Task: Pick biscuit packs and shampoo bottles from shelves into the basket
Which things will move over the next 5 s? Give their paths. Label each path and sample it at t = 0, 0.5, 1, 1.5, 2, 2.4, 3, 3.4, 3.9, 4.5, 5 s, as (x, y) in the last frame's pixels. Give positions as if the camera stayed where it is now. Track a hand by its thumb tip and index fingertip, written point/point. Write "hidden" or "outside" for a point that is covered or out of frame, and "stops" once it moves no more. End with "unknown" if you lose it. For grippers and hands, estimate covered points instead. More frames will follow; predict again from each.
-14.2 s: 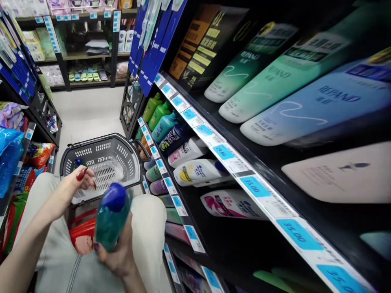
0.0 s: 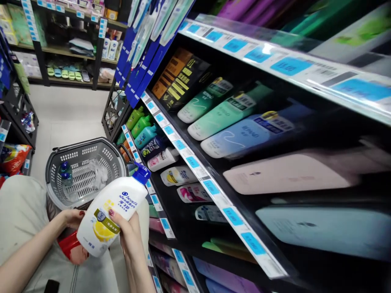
white lemon shampoo bottle with blue pump: (112, 213) (104, 212) (102, 219) (104, 200) (105, 205) (104, 204) (104, 204) (103, 205) (103, 205) (103, 206) (90, 225)
right hand: (110, 210)/(112, 201) (102, 208)/(105, 202) (113, 217)/(109, 203) (108, 196)/(110, 190) (111, 195)/(109, 194) (110, 196)/(110, 192) (108, 197)/(111, 192) (108, 197)/(111, 193) (108, 195)/(110, 192) (109, 197)/(111, 194) (114, 213)/(114, 183)

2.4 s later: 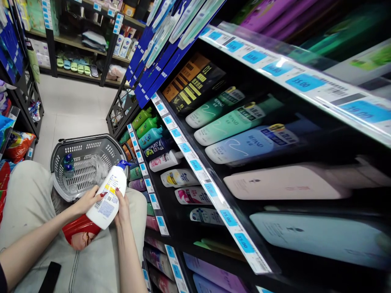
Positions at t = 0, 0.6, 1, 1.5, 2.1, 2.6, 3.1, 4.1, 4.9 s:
white lemon shampoo bottle with blue pump: (108, 196) (108, 196) (108, 196) (107, 197) (107, 198) (97, 213) (100, 188) (84, 161) (84, 160)
left hand: (105, 194)/(100, 196) (103, 193)/(101, 195) (104, 192)/(102, 195) (104, 192)/(104, 194) (106, 196)/(106, 193) (87, 205)/(104, 229) unknown
right hand: (116, 188)/(115, 185) (115, 189)/(117, 185) (115, 189)/(116, 186) (115, 188)/(115, 185) (115, 190)/(116, 187) (123, 203)/(124, 176) (108, 193)/(101, 170) (82, 156)/(82, 155) (169, 165)/(168, 168)

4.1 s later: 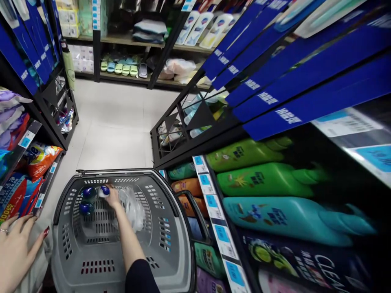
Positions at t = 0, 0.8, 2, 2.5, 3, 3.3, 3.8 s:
white lemon shampoo bottle with blue pump: (105, 194) (102, 202) stops
right hand: (102, 188)/(103, 186) outside unknown

